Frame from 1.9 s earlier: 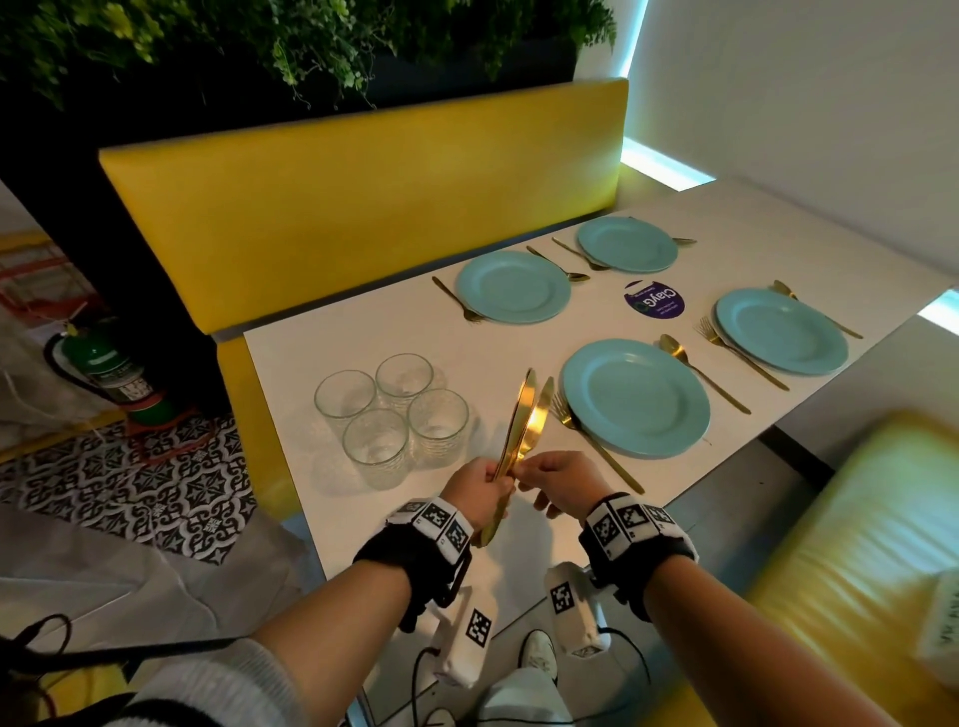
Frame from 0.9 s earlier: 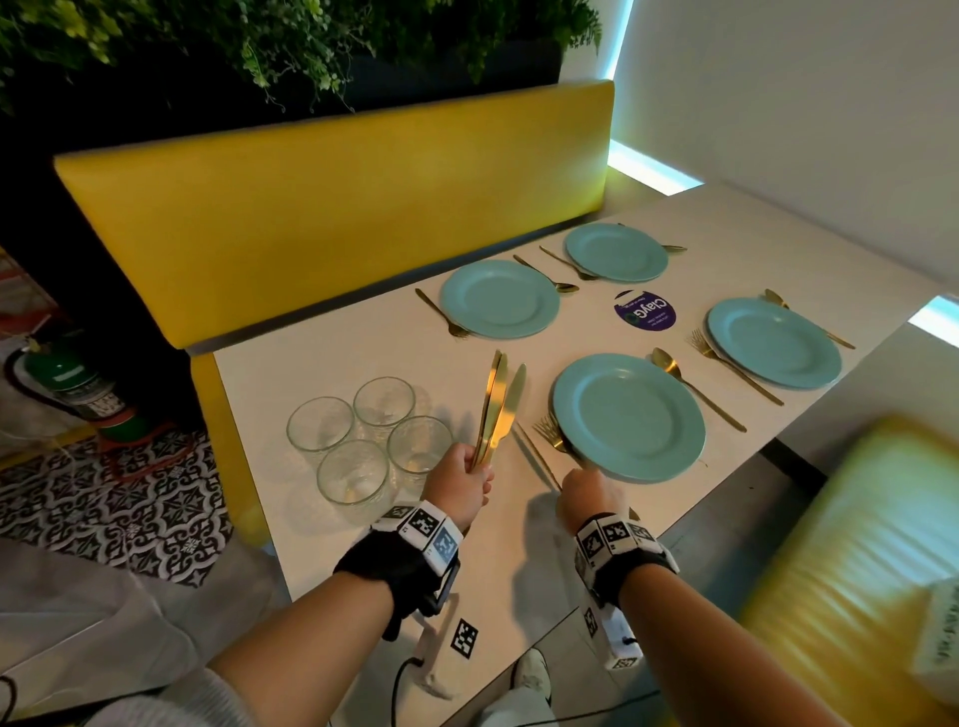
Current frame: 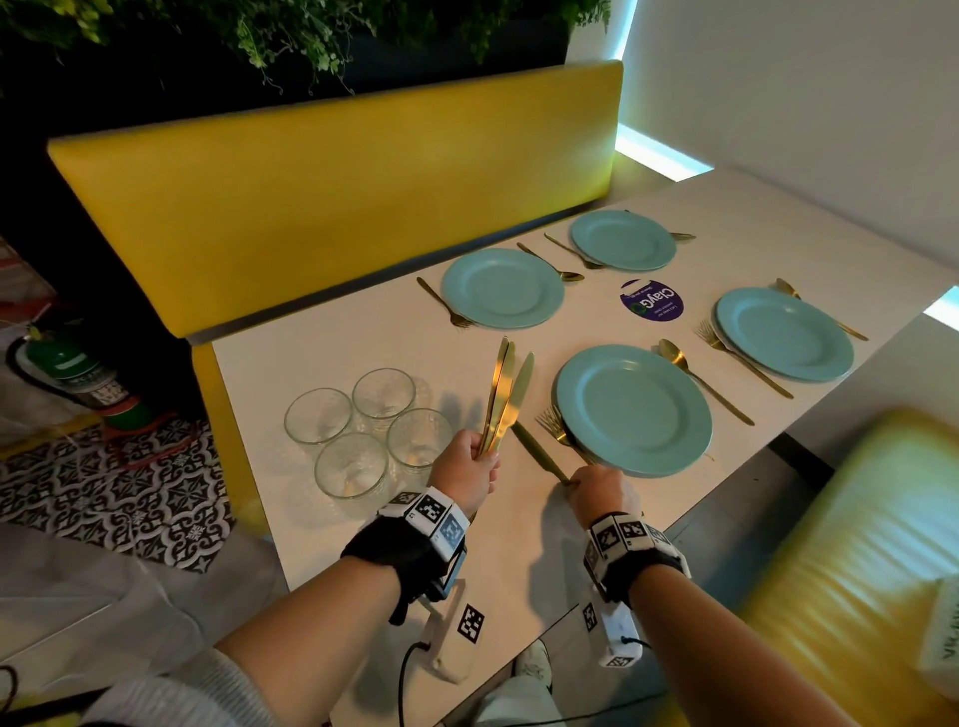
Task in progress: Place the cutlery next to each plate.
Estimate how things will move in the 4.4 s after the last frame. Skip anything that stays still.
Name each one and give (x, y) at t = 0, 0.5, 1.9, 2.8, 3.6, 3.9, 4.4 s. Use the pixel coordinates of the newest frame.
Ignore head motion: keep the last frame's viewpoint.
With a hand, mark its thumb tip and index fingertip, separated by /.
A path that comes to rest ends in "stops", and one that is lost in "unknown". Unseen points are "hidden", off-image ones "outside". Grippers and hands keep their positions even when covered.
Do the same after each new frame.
gold knife: (511, 406) (511, 407) (518, 406) (658, 350) (714, 352) stops
gold knife: (501, 399) (501, 400) (507, 399) (576, 339) (628, 289) (638, 285) (636, 291)
gold knife: (493, 394) (493, 395) (498, 393) (564, 333) (619, 282) (629, 279) (627, 283)
left hand: (490, 444)/(494, 441) (490, 446)/(493, 442) (497, 444)/(498, 439) (557, 375)/(567, 378) (613, 314)/(619, 314) (623, 309)/(628, 310) (625, 312)/(624, 316)
right hand: (576, 485)/(570, 484) (588, 481)/(585, 484) (589, 455)/(584, 459) (652, 360)/(653, 369) (746, 361)/(738, 369) (727, 358)/(729, 372) (735, 357)/(733, 364)

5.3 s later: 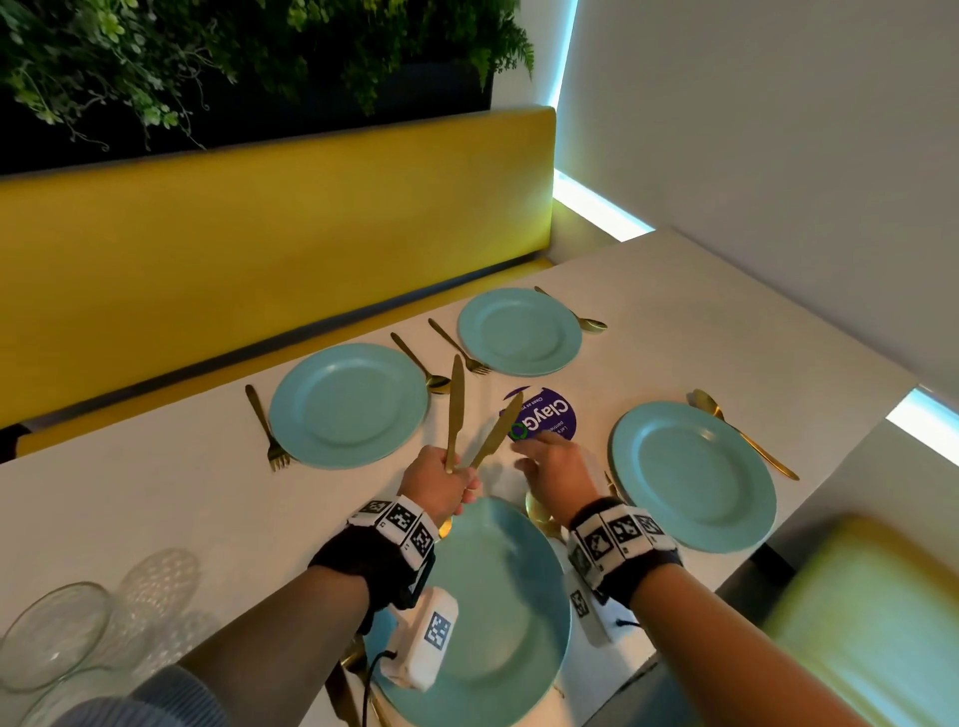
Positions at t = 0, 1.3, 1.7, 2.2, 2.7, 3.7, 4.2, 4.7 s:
gold knife: (494, 436) (443, 349) (442, 351) (434, 342) (438, 342) (450, 360) stops
gold knife: (454, 418) (312, 351) (317, 351) (316, 356) (326, 361) (298, 489) (154, 600) (258, 484)
left hand: (466, 468)/(467, 465) (310, 382)/(320, 384) (314, 380)/(319, 381) (312, 385)/(317, 386) (319, 391)/(326, 391) (292, 497)/(275, 463) (123, 631)/(128, 577) (58, 453)/(57, 450)
right hand: (516, 457)/(507, 445) (452, 356)/(463, 352) (452, 351)/(458, 347) (438, 357)/(451, 348) (446, 353)/(456, 347) (281, 482)/(282, 481) (111, 613)/(124, 603) (227, 485)/(262, 474)

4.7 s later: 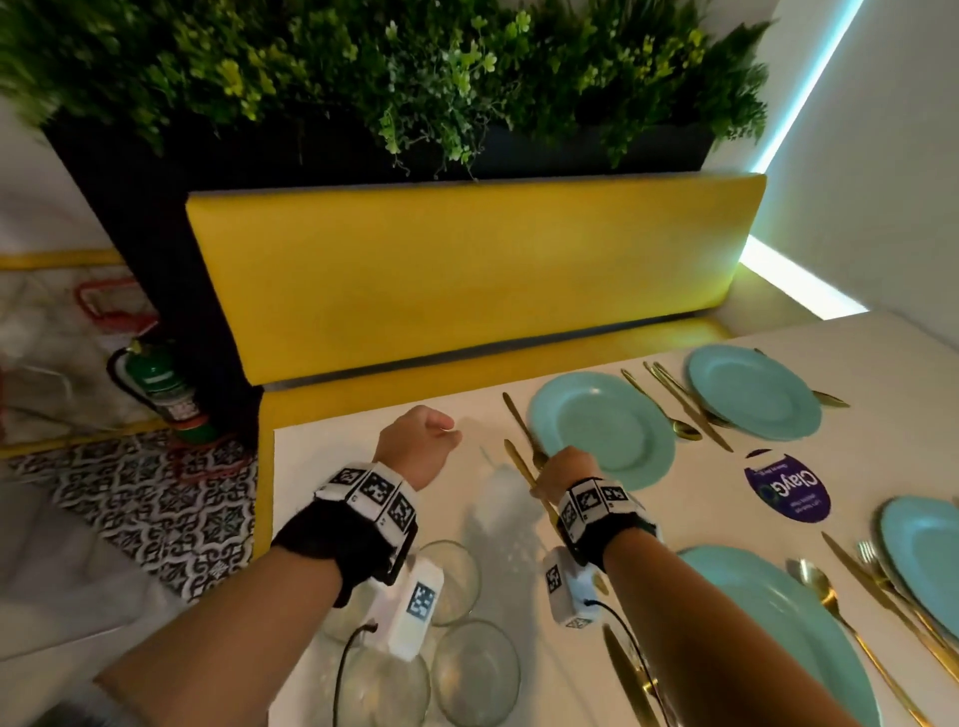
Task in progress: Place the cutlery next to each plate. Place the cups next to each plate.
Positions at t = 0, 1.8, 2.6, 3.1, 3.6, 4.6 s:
gold knife: (536, 487) (506, 420) (523, 450) stops
clear textured glass: (384, 690) (384, 690) (384, 690) (384, 690) (393, 680) (476, 707)
clear textured glass: (477, 673) (477, 673) (477, 673) (477, 673) (482, 661) (587, 664)
left hand: (460, 428)/(454, 425) (429, 413)/(435, 409) (485, 507)/(494, 511) outside outside/(357, 690) outside/(461, 667)
right hand: (531, 483)/(551, 480) (520, 417)/(526, 415) (546, 551)/(561, 547) outside/(548, 681) outside/(522, 639) (547, 725)/(596, 651)

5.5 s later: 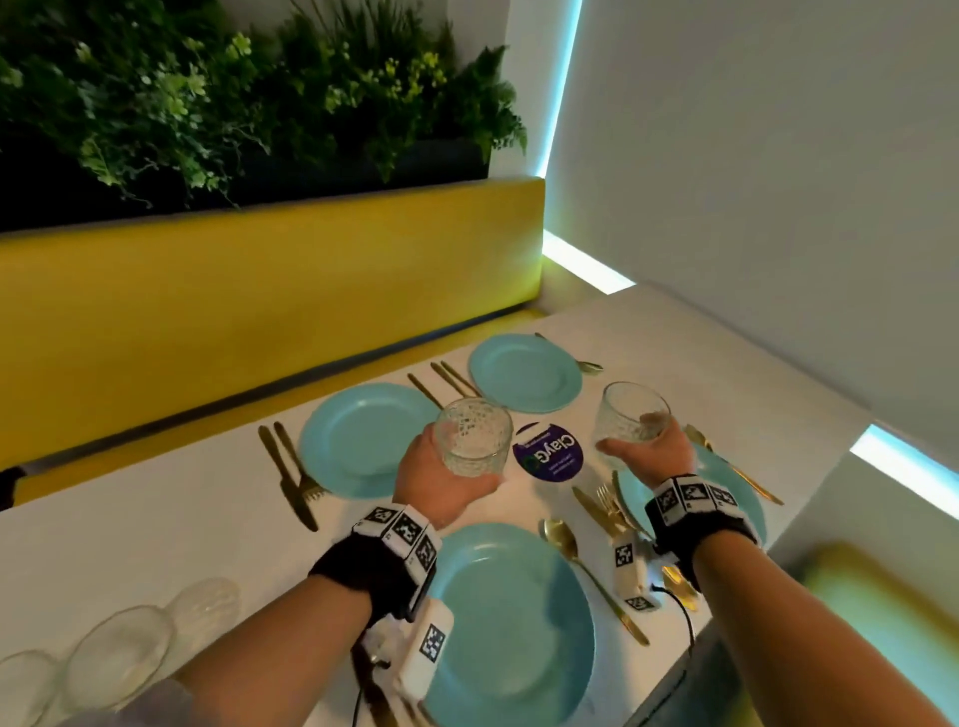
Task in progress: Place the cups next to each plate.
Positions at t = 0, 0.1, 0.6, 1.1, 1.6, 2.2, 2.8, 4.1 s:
clear textured glass: (472, 439) (478, 428) (497, 409) (501, 411) (516, 420) (550, 443) stops
clear textured glass: (629, 420) (635, 414) (634, 398) stops
clear textured glass: (22, 690) hidden hidden hidden hidden hidden hidden (16, 718)
left hand: (503, 479)/(459, 429) (509, 463)/(466, 418) (524, 434)/(485, 399) (529, 434)/(487, 400) (539, 442)/(500, 408) (568, 467)/(531, 431) (557, 471)/(506, 432) outside
right hand: (596, 443)/(639, 423) (603, 430)/(646, 415) (610, 407)/(651, 406) (608, 412)/(644, 410) (615, 420)/(651, 411) (632, 427)/(660, 412) (621, 440)/(637, 431) outside/(193, 630)

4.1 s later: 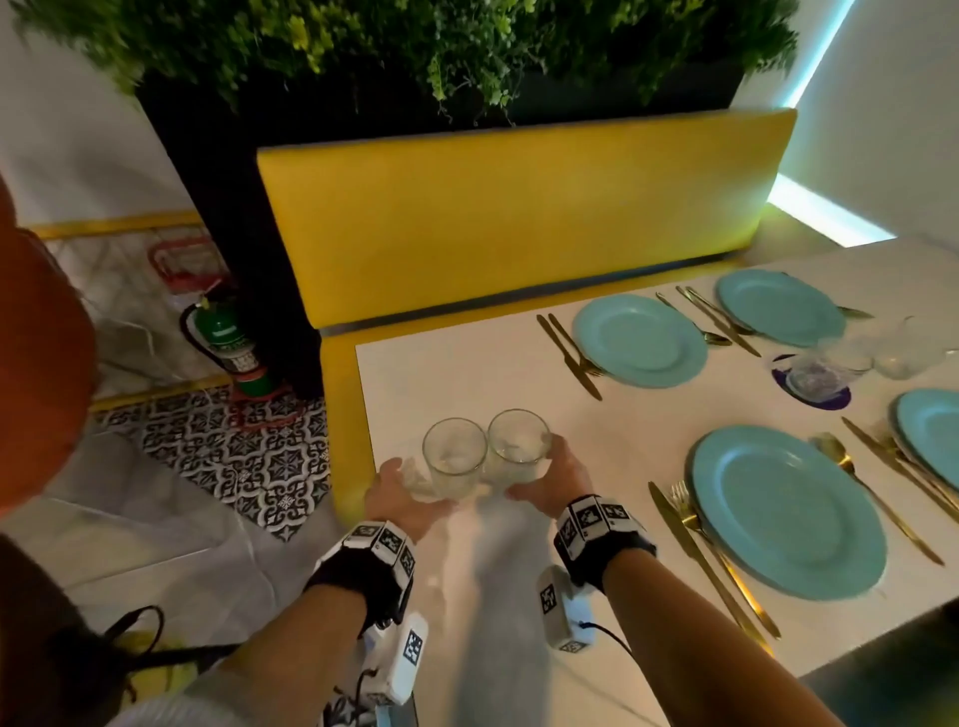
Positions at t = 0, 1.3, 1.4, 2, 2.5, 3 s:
clear textured glass: (456, 457) (604, 387) (622, 380) (654, 368) (661, 382) (671, 408)
clear textured glass: (517, 447) (743, 396) (760, 387) (776, 382) stops
left hand: (460, 502)/(400, 467) (627, 424)/(586, 374) (647, 414)/(603, 366) (678, 397)/(629, 353) (686, 409)/(637, 367) (695, 439)/(649, 396)
right hand: (507, 488)/(545, 438) (713, 415)/(750, 398) (732, 404)/(770, 389) (751, 399)/(784, 386) (755, 402)/(799, 391) (781, 421)/(818, 391)

